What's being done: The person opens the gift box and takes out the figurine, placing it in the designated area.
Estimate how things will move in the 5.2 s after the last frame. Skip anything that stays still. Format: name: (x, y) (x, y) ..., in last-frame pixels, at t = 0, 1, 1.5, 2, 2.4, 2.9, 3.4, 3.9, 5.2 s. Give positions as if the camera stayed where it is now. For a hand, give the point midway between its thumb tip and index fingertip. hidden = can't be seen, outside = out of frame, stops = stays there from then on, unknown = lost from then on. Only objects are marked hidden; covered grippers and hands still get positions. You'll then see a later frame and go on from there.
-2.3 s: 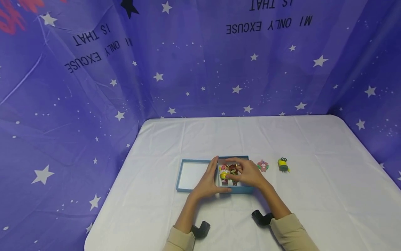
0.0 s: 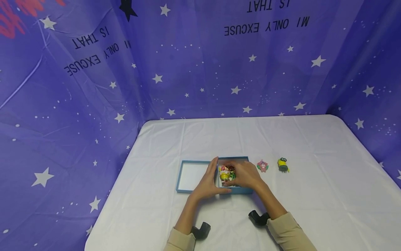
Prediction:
pink and yellow figurine: (224, 174) (224, 174) (225, 174) (225, 174) (226, 172) (226, 170) (232, 163) (241, 158) (267, 169)
right hand: (223, 176) (223, 176) (223, 176) (223, 176) (224, 174) (226, 172) (232, 165) (241, 160) (265, 170)

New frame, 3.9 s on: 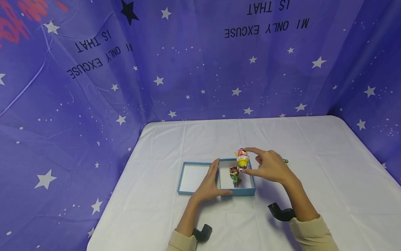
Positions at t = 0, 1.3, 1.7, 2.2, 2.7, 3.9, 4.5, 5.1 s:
pink and yellow figurine: (242, 160) (268, 170) (271, 175) (271, 182) (271, 187) stops
right hand: (242, 162) (267, 172) (270, 177) (271, 184) (271, 188) stops

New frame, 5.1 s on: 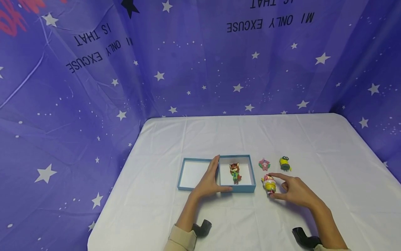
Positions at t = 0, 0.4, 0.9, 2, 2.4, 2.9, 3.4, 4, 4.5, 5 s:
right hand: (269, 187) (269, 185) (266, 175) (238, 168) (236, 170) (236, 170) (235, 171) (233, 172) stops

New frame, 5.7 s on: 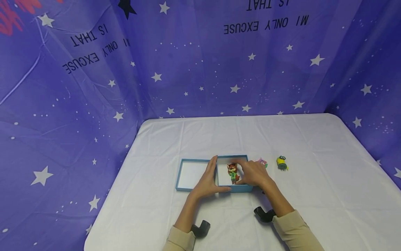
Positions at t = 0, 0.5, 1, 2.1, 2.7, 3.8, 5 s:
fox figurine in green shirt: (233, 174) (233, 174) (233, 173) (234, 168) (236, 163) (276, 161) (289, 181)
right hand: (233, 174) (233, 174) (233, 174) (234, 169) (236, 165) (277, 164) (291, 182)

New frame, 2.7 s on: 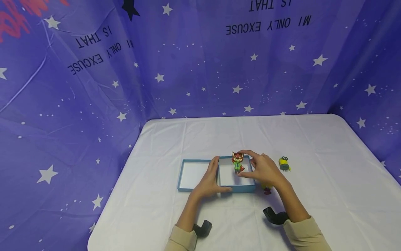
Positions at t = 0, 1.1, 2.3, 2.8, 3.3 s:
fox figurine in green shirt: (237, 163) (278, 161) (292, 181) stops
right hand: (238, 165) (279, 164) (293, 182) stops

